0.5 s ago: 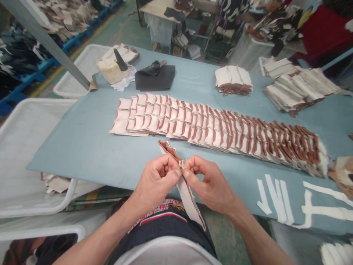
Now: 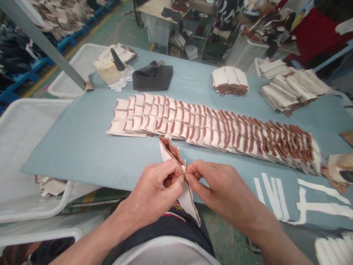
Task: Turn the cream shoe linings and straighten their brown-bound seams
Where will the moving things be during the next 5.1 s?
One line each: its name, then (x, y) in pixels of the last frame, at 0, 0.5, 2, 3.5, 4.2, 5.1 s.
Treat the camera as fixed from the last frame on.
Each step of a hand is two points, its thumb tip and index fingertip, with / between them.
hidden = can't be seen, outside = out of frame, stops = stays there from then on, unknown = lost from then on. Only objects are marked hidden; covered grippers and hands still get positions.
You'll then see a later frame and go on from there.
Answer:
cream shoe lining with brown seams: (182, 179) (180, 174) (175, 174) (174, 169) (180, 179) (172, 172)
left hand: (177, 179)/(174, 191) (181, 171)/(175, 176) (175, 178)/(175, 183) (184, 178)/(184, 188) (182, 178)/(181, 187) (175, 176)/(174, 186)
right hand: (191, 174)/(192, 183) (185, 169)/(190, 176) (188, 179)/(189, 186) (192, 177)/(193, 187) (187, 180)/(190, 182) (184, 174)/(182, 181)

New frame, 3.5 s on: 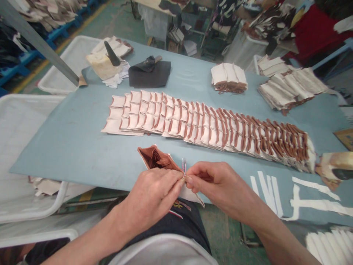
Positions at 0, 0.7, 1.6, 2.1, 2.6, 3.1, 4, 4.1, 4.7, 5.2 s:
cream shoe lining with brown seams: (170, 171) (176, 182) (168, 174) (171, 178) (172, 188) (175, 191) (173, 185) (174, 185) (175, 183) (174, 179)
left hand: (180, 181)/(181, 190) (179, 180)/(177, 190) (171, 178)/(170, 189) (167, 182)/(166, 185) (175, 180)/(164, 183) (176, 184)/(166, 189) (174, 178)/(164, 188) (174, 177)/(166, 189) (175, 174)/(175, 187) (174, 176)/(174, 186)
right hand: (189, 179)/(190, 190) (183, 183)/(187, 184) (181, 176)/(179, 183) (180, 178)/(181, 181) (177, 177)/(183, 181) (179, 182)/(185, 185) (175, 175)/(179, 181) (178, 175)/(179, 181) (180, 174)/(179, 181) (184, 176)/(186, 181)

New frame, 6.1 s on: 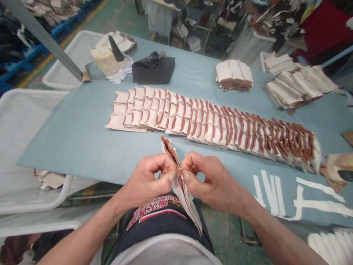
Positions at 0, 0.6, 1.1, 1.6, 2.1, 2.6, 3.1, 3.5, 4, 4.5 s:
cream shoe lining with brown seams: (180, 183) (180, 189) (177, 183) (178, 184) (177, 190) (176, 185) (177, 179) (158, 167) (161, 155) (164, 162)
pink thread snips: (187, 164) (187, 164) (187, 164) (187, 164) (187, 164) (187, 164) (187, 164) (187, 164) (190, 170) (184, 156)
left hand: (180, 178)/(168, 182) (172, 174)/(175, 184) (175, 181)/(176, 174) (170, 183)/(172, 186) (180, 188)/(170, 198) (174, 176)/(168, 192) (176, 174)/(178, 191) (140, 163)/(148, 171) (143, 156)/(138, 178) (145, 156)/(139, 178)
right hand: (186, 176)/(191, 182) (185, 180)/(188, 184) (197, 185)/(195, 195) (195, 182)/(195, 188) (183, 184)/(185, 189) (182, 176)/(183, 181) (191, 145)/(192, 154) (187, 168)/(190, 166) (186, 162)/(185, 171) (200, 172)/(183, 162)

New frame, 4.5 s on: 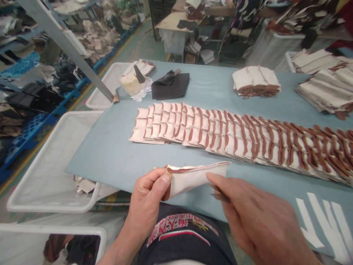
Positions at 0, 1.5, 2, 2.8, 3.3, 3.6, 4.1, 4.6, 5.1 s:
cream shoe lining with brown seams: (186, 179) (183, 191) (182, 192) (178, 186) (176, 188) (175, 191) (177, 197) (181, 205) (182, 207)
pink thread snips: (221, 194) (202, 199) (198, 200) (189, 203) (185, 212) (186, 212) (184, 213) (195, 224) (198, 222)
left hand: (169, 172)/(163, 194) (175, 181)/(174, 199) (173, 181)/(172, 202) (182, 191)/(180, 199) (184, 194)/(188, 200) (183, 195)/(186, 203) (183, 198)/(181, 205) (188, 205)/(188, 212) (188, 206)/(186, 212)
right hand: (227, 196)/(208, 183) (210, 189)/(206, 196) (207, 190)/(202, 198) (205, 193)/(199, 198) (204, 199)/(195, 201) (202, 201)/(194, 202) (200, 198)/(194, 203) (206, 207)/(196, 208) (204, 209)/(198, 212)

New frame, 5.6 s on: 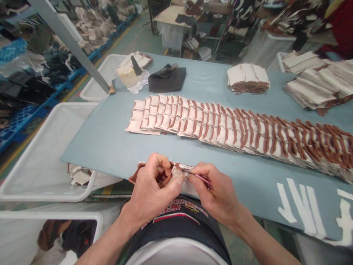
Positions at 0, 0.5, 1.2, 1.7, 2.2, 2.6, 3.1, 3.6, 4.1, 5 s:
cream shoe lining with brown seams: (176, 178) (180, 178) (182, 190) (181, 194) (180, 204) (180, 203) (180, 203) (180, 202) (181, 204) (182, 200)
pink thread snips: (197, 176) (190, 180) (192, 192) (190, 203) (189, 235) (187, 236) (187, 237) (187, 234) (185, 238) (183, 231)
left hand: (179, 173)/(169, 173) (182, 181)/(184, 184) (190, 192)/(187, 196) (188, 202)/(185, 208) (188, 232)/(183, 241) (186, 233)/(180, 242) (187, 234)/(177, 243) (188, 231)/(178, 242) (191, 235)/(173, 244) (192, 232)/(173, 236)
right hand: (192, 176)/(192, 178) (198, 183)/(193, 189) (203, 194)/(194, 194) (204, 205)/(192, 207) (197, 235)/(195, 247) (195, 242)/(199, 253) (202, 240)/(202, 256) (195, 235)/(197, 251) (194, 235)/(198, 255) (194, 229)/(192, 247)

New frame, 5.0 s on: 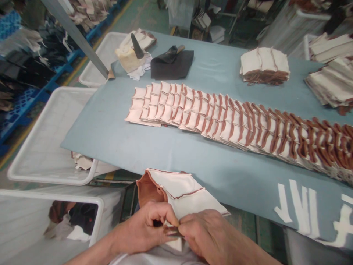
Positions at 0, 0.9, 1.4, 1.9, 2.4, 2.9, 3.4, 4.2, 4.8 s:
cream shoe lining with brown seams: (176, 200) (179, 195) (176, 197) (176, 195) (189, 190) (191, 196) (173, 192) (177, 191) (172, 184)
pink thread snips: (175, 231) (192, 221) (193, 227) (222, 207) (227, 168) (231, 171) stops
left hand: (184, 236)/(165, 236) (179, 221)/(180, 229) (181, 230)/(182, 238) (179, 219)/(184, 219) (177, 190)/(186, 169) (190, 193)/(190, 181) (176, 194)/(186, 175) (182, 187)/(179, 176) (176, 181)/(166, 194)
right hand: (186, 231)/(184, 247) (192, 227)/(197, 236) (191, 229)/(199, 245) (213, 206)/(204, 216) (223, 169)/(225, 168) (192, 194)/(192, 192) (187, 191)/(181, 197) (186, 184)/(185, 191) (182, 183)/(179, 190)

